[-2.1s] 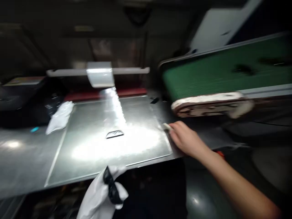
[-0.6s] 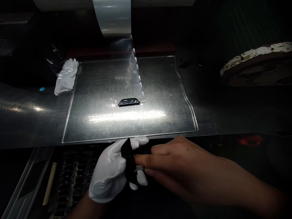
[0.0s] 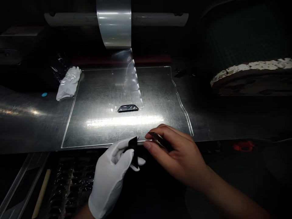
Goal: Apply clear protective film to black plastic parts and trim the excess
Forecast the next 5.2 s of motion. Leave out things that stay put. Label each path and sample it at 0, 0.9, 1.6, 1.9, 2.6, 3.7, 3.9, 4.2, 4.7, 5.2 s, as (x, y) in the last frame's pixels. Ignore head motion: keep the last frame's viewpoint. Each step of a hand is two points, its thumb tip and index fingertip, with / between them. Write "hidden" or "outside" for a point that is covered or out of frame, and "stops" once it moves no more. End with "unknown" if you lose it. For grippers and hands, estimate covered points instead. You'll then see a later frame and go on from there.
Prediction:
black plastic part: (134, 153) (133, 162) (124, 160) (123, 165) (124, 167) (125, 166) (126, 165) (126, 163) (130, 161) (132, 164)
slim metal craft knife: (156, 140) (151, 147) (149, 152) (138, 159) (138, 163) (140, 160) (140, 163) (139, 173) (152, 145) (142, 147)
left hand: (136, 147)/(136, 141) (133, 161)/(140, 140) (117, 157)/(132, 145) (117, 160)/(138, 150) (116, 164)/(136, 154) (118, 159)/(137, 150) (118, 160)/(137, 151) (120, 158)/(137, 151) (126, 160)/(138, 150) (133, 164)/(142, 156)
right hand: (148, 144)/(147, 142) (148, 155)/(140, 144) (153, 158)/(142, 149) (143, 165)/(131, 155) (146, 168)/(139, 170) (146, 164)/(139, 163) (146, 167)/(140, 166) (147, 174)/(142, 177) (161, 150)/(146, 137) (152, 153)/(140, 141)

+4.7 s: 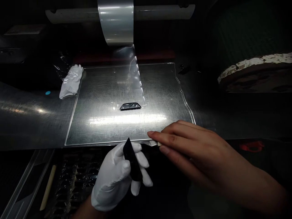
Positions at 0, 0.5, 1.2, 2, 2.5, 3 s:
black plastic part: (132, 160) (134, 164) (135, 162) (119, 146) (119, 145) (122, 145)
slim metal craft knife: (155, 144) (144, 146) (147, 141) (142, 149) (144, 150) (145, 150)
left hand: (128, 159)/(140, 149) (135, 163)/(145, 155) (136, 157)/(145, 152) (113, 144)/(122, 136) (115, 142)/(122, 135) (119, 144)/(124, 136)
right hand: (165, 150)/(149, 136) (155, 152)/(143, 140) (158, 145)/(147, 133) (154, 151)/(145, 150) unknown

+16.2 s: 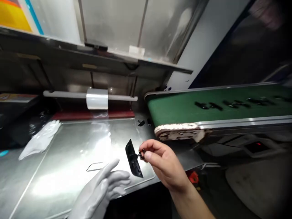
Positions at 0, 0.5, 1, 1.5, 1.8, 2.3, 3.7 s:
black plastic part: (134, 159) (112, 207) (118, 217) (118, 216) (116, 215) outside outside
left hand: (105, 178)/(117, 163) (109, 193)/(123, 209) (112, 206)/(125, 191) (111, 209)/(124, 193) (109, 209)/(122, 192) (105, 211)/(121, 193) outside/(132, 211)
right hand: (142, 153)/(138, 149) (131, 196)/(123, 208) (131, 203)/(127, 210) (132, 209)/(128, 209) (133, 216)/(127, 202) (127, 215)/(125, 213) (135, 213)/outside

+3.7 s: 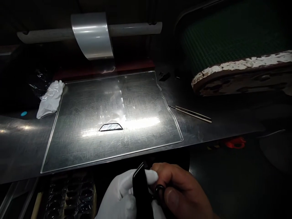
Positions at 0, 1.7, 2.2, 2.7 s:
black plastic part: (142, 191) (142, 186) stops
left hand: (144, 194)/(157, 180) (137, 169)/(143, 182) (131, 164)/(130, 177) unknown
right hand: (166, 198)/(160, 198) (157, 184)/(160, 196) (153, 183)/(157, 194) (154, 183)/(156, 195)

